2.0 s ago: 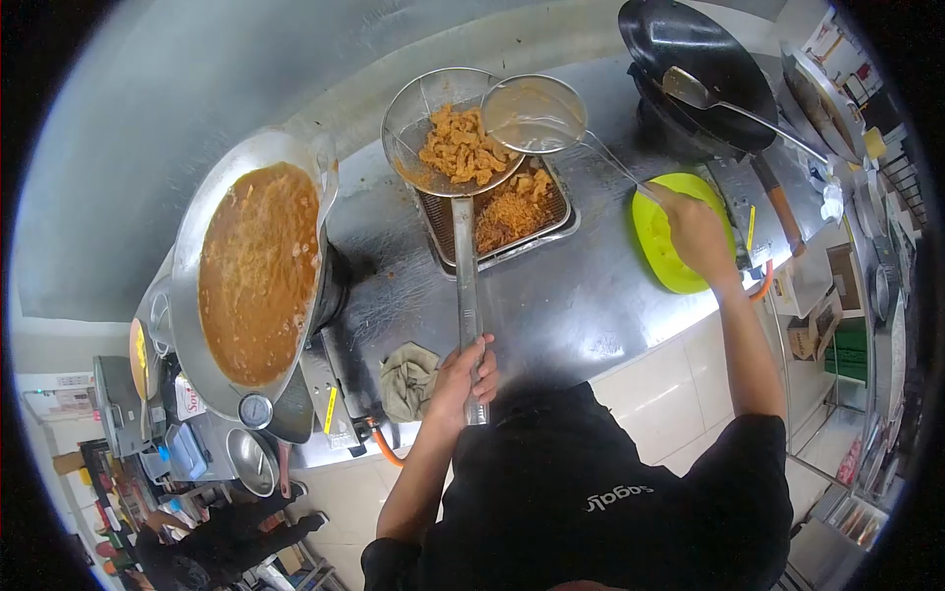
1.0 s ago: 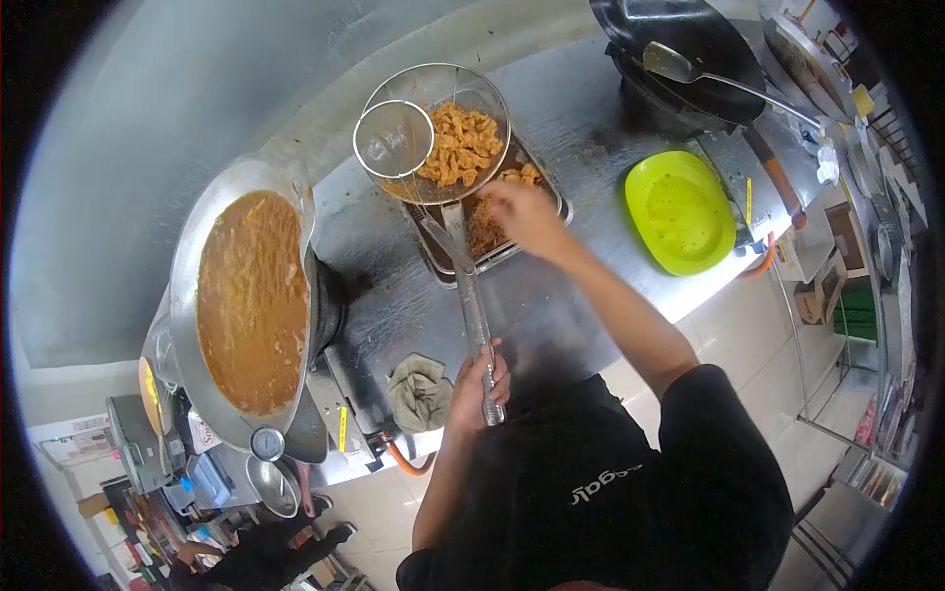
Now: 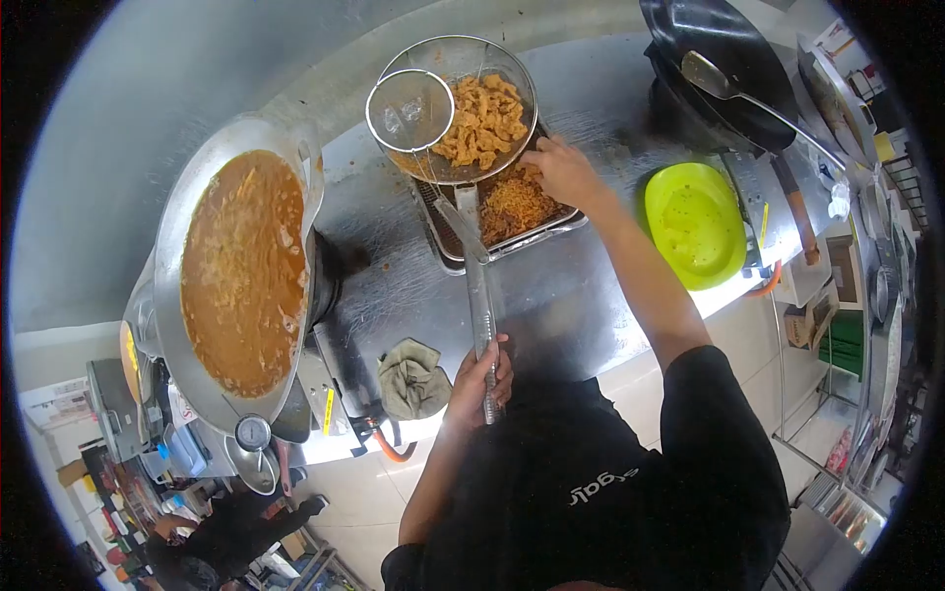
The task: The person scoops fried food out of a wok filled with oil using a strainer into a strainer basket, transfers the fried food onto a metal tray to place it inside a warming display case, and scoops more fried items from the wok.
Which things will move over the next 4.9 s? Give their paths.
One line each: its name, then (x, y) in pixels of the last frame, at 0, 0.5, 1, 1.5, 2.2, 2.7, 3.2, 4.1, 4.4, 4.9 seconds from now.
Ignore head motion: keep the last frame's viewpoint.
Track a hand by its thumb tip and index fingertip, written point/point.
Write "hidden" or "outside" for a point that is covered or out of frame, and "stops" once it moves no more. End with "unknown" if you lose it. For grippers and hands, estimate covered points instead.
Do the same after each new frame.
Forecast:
small fine-mesh skimmer with wire handle: (411, 111) (411, 111) (411, 111) (411, 111) (411, 111) (411, 111) (411, 111) (411, 113) (400, 101) (435, 20)
large wire strainer with long steel handle: (456, 111) (456, 112) (455, 111) (455, 110) (454, 110) (452, 111) (448, 113) (445, 117) (445, 138) (445, 138)
left hand: (492, 343)/(507, 339) (494, 343)/(508, 339) (494, 344)/(508, 338) (494, 342)/(510, 338) (496, 343)/(510, 339) (496, 345)/(510, 340) (490, 344)/(509, 340) (514, 382)/(506, 348) (481, 385)/(475, 356) (447, 441)/(453, 421)
right hand: (541, 170)/(532, 162) (556, 108)/(555, 96) (531, 159)/(534, 153) (534, 163)/(531, 149) (532, 155)/(537, 147) (539, 151)/(547, 148) (519, 141)/(522, 112) (451, 249)/(439, 217) (434, 218)/(428, 178) (507, 110)/(508, 137)

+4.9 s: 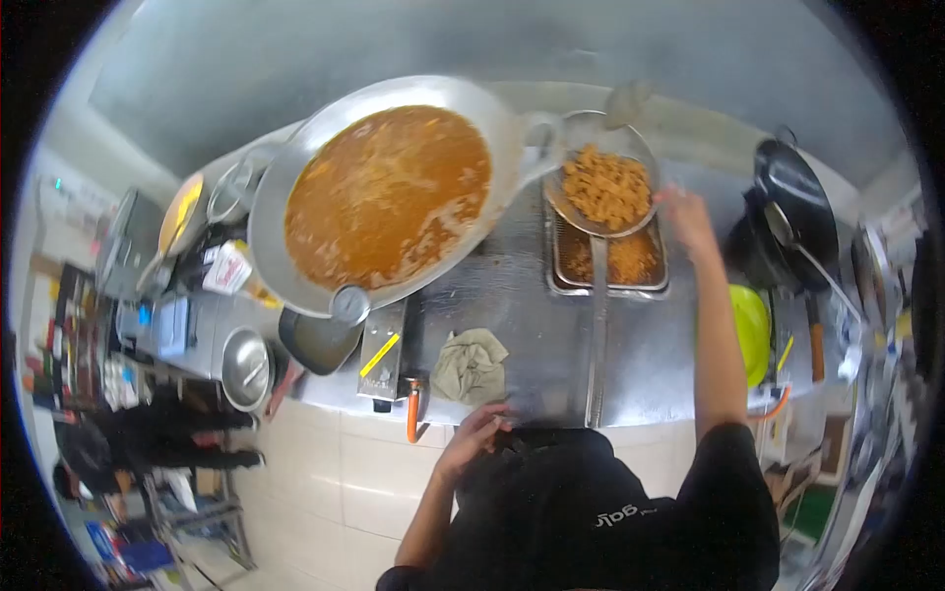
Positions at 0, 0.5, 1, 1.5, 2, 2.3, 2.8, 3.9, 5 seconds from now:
small fine-mesh skimmer with wire handle: (626, 105) (472, 102) (491, 128) (414, 189) (349, 224) (357, 227) (378, 221) (446, 118) (650, 62)
left hand: (498, 420)/(505, 409) (417, 456)/(423, 453) (410, 491)/(416, 493) (402, 477)/(409, 478) (395, 466)/(401, 467) (395, 465)/(402, 466) (395, 463)/(402, 465) (401, 462)/(408, 460) (404, 458)/(409, 459)
right hand: (670, 186)/(659, 204) (531, 101)/(564, 91) (460, 103)/(459, 88) (384, 176)/(390, 156) (353, 205)/(364, 191) (364, 206)/(377, 191) (390, 195)/(404, 179) (504, 137)/(520, 119) (704, 207)/(705, 207)

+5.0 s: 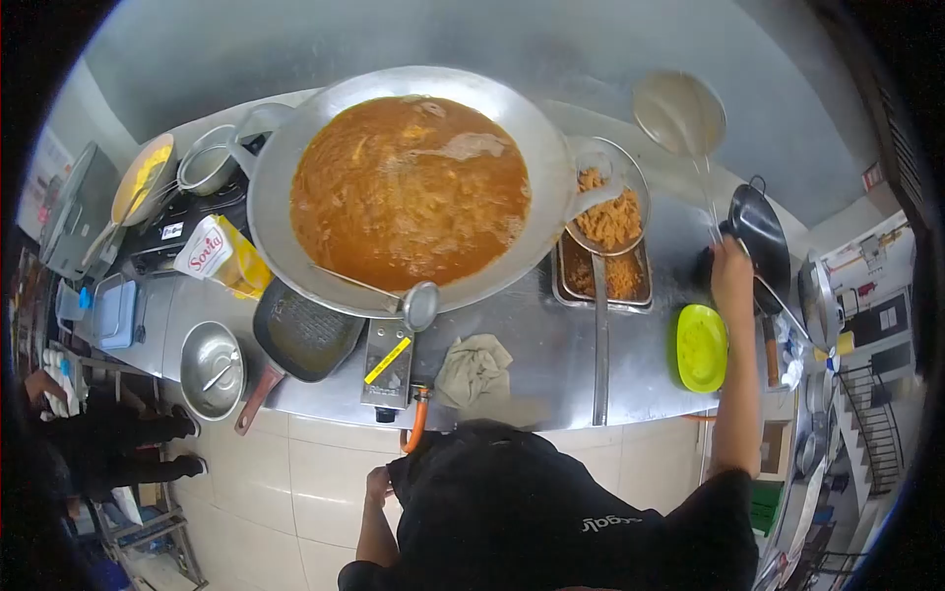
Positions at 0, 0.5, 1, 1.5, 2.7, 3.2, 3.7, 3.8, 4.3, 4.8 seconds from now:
small fine-mesh skimmer with wire handle: (679, 114) (465, 110) (372, 153) (358, 179) hidden (342, 218) (345, 226) (350, 224) (398, 176) (542, 93)
left hand: (388, 468)/(391, 469) (403, 494)/(402, 491) (407, 496)/(409, 496) (392, 486)/(394, 484) (385, 474)/(392, 474) (391, 474)/(392, 477) (385, 472)/(390, 472) stops
right hand: (720, 247)/(719, 246) (554, 121)/(558, 118) (482, 146)/(501, 154) (509, 182)/(523, 188) (512, 172)/(515, 172) (454, 228)/(475, 224) (491, 233)/(509, 228) (499, 231)/(516, 231) (546, 210)/(561, 214) (651, 177)/(662, 193)

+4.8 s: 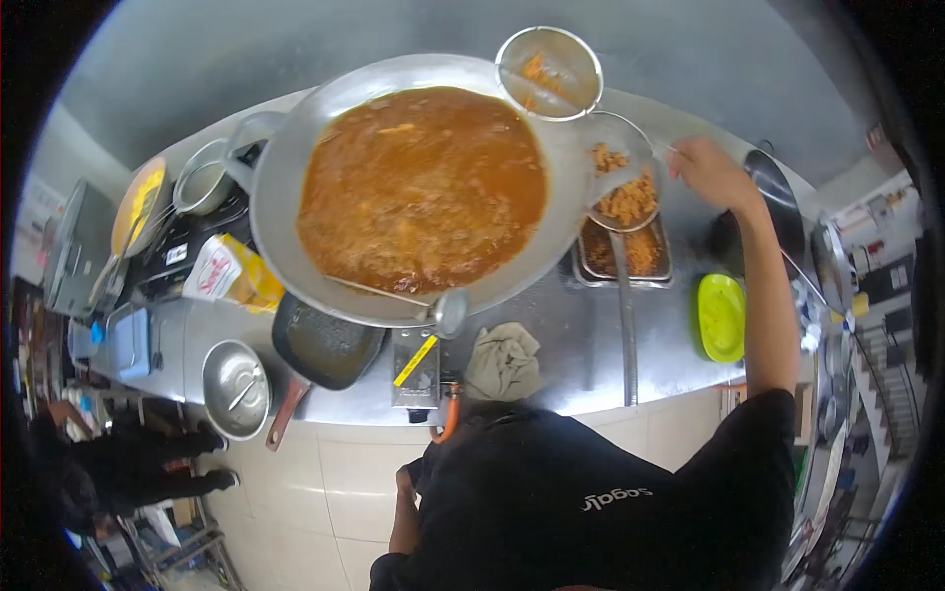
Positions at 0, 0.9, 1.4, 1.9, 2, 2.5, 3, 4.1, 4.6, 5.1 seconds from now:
small fine-mesh skimmer with wire handle: (549, 74) (632, 46) (475, 136) (368, 231) (358, 233) (365, 235) (408, 195) (482, 94) (353, 202) (373, 240)
right hand: (671, 155)/(682, 171) (713, 148)/(716, 161) (541, 152)/(546, 149) (487, 220)/(506, 212) (496, 229)/(515, 222) (550, 238)/(560, 236) (581, 215)/(585, 211) (653, 147)/(647, 140) (490, 191)/(502, 193) (547, 217)/(562, 219)

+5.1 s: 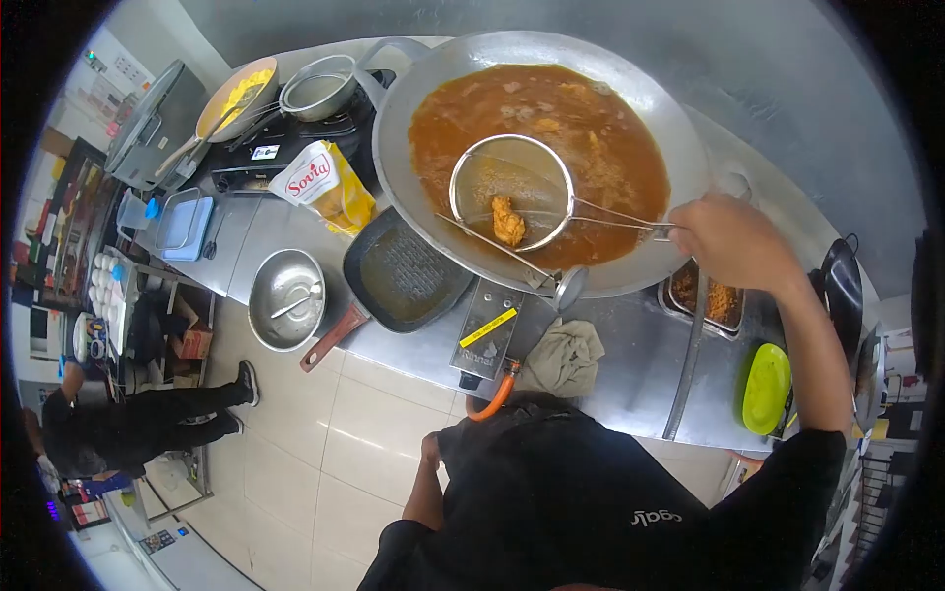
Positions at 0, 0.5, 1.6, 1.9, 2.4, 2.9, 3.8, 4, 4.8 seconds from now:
small fine-mesh skimmer with wire handle: (512, 194) (631, 75) (503, 171) (524, 156) (576, 145) (620, 205) (659, 198) (660, 206) (677, 180)
right hand: (685, 232)/(695, 239) (768, 169)/(763, 162) (646, 187)/(664, 196) (671, 187)/(688, 195) (708, 195)/(717, 206) (747, 219)/(763, 234) (774, 221)/(785, 236) (775, 221)/(785, 237) (782, 224)/(798, 240)

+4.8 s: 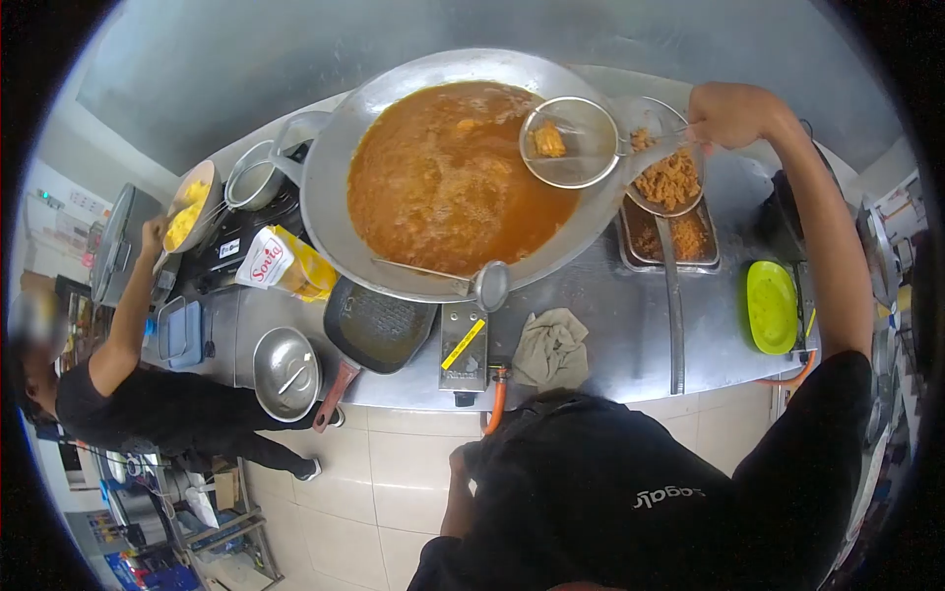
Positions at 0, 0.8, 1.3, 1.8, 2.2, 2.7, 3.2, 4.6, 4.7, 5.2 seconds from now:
small fine-mesh skimmer with wire handle: (570, 143) (742, 152) (741, 207) (717, 179) (707, 166) (714, 169) (702, 167) (680, 182) (678, 182) (672, 187)
squarish golden fried chunk: (549, 140) (702, 126) (705, 194) (671, 175) (648, 211) stops
left hand: (479, 448)/(478, 446) (467, 445)/(470, 442) (494, 457)/(495, 453) (513, 460)/(514, 458) (527, 459)/(524, 463) (530, 453)/(523, 457) (522, 457)/(520, 460) (533, 455)/(528, 456) stops
right hand: (694, 137)/(718, 145) (819, 226)/(822, 233) (788, 274)/(786, 274) (773, 254)/(768, 247) (764, 252)/(755, 233) (758, 253)/(752, 245) (746, 255)/(740, 238) (748, 266)/(736, 244) stops

